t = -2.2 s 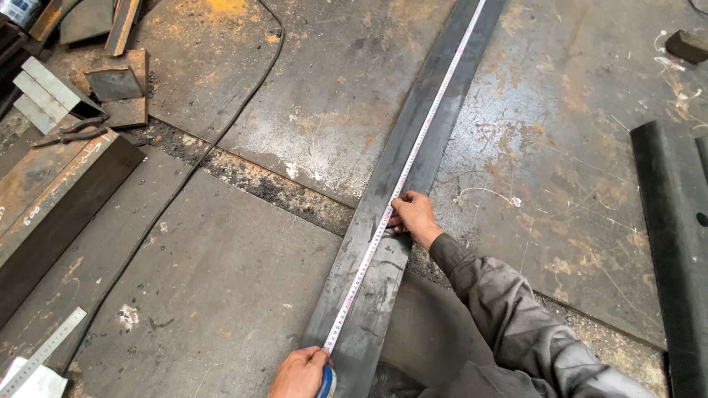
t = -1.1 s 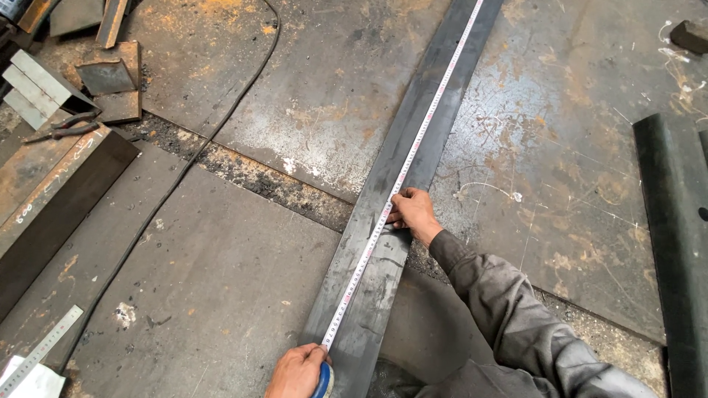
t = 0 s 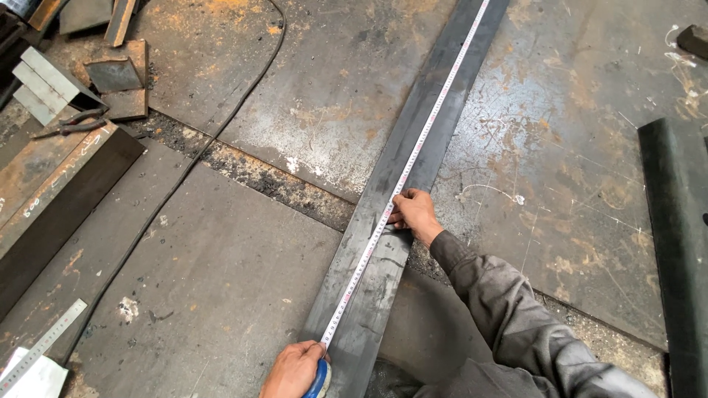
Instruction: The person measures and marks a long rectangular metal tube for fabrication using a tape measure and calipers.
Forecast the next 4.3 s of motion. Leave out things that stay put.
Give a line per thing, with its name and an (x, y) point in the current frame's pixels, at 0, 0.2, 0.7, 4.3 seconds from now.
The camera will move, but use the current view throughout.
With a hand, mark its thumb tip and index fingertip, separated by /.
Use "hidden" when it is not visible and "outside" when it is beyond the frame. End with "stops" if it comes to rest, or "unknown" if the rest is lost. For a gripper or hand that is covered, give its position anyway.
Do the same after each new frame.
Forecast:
long dark rectangular metal tube: (389, 201) (389, 201) (389, 201) outside
blue tape measure: (317, 379) (316, 380) (315, 380) outside
left hand: (320, 344)/(325, 359) (320, 344)/(326, 360) (320, 345)/(325, 361) outside
right hand: (396, 197)/(395, 198) (396, 197)/(394, 198) (396, 197)/(395, 198) (385, 249)/(374, 246)

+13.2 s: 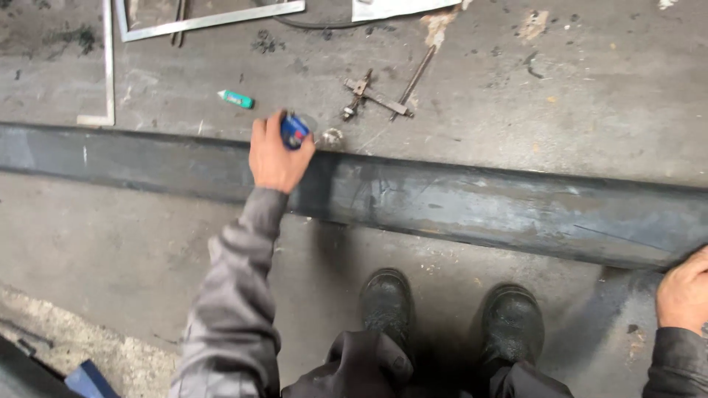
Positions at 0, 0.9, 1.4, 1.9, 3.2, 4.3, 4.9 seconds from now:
long dark rectangular metal tube: (371, 192) outside stops
blue tape measure: (293, 130) (307, 114) (307, 114) hidden hidden hidden hidden
metal marking calipers: (381, 98) (374, 119) outside outside hidden hidden hidden
left hand: (310, 137)/(283, 111) (362, 137)/(341, 125) (485, 387)/(459, 368) unknown
right hand: (694, 268)/(694, 257) (588, 229)/(604, 203) outside outside unknown

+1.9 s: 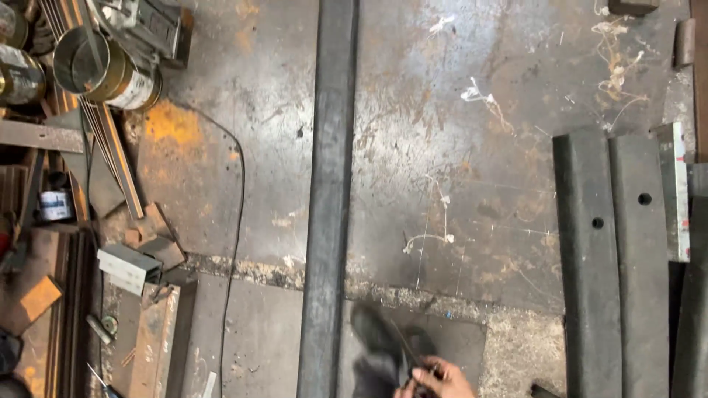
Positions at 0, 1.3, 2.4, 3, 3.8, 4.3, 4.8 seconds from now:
metal marking calipers: (418, 376) outside outside outside outside outside outside
right hand: (418, 374)/(419, 366) outside outside outside outside outside outside

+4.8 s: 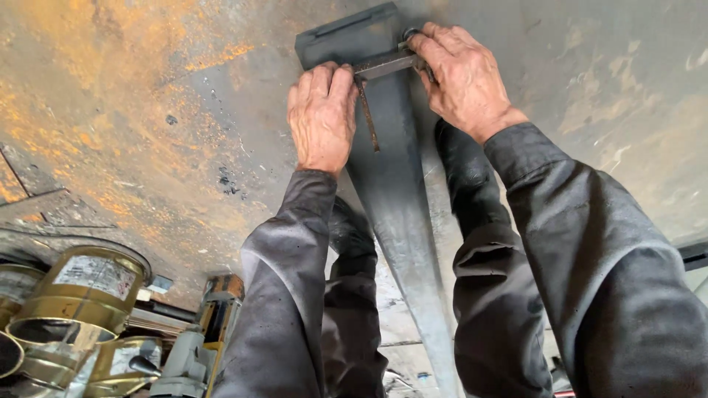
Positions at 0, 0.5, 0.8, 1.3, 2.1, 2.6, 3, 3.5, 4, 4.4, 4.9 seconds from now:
metal marking calipers: (384, 66) (387, 121) (403, 172) (402, 218) (440, 270) (451, 303) (447, 317) (449, 330) (450, 342) (452, 350) (453, 362)
right hand: (425, 71)/(414, 40) (434, 121)/(434, 115) (435, 173)/(428, 162) (444, 208)/(445, 205) (460, 269)/(458, 268) (468, 303)/(465, 300) (462, 315)/(461, 313) (466, 330)/(464, 328) (461, 338)/(460, 337) (463, 346)/(461, 344) (463, 361)/(462, 359)

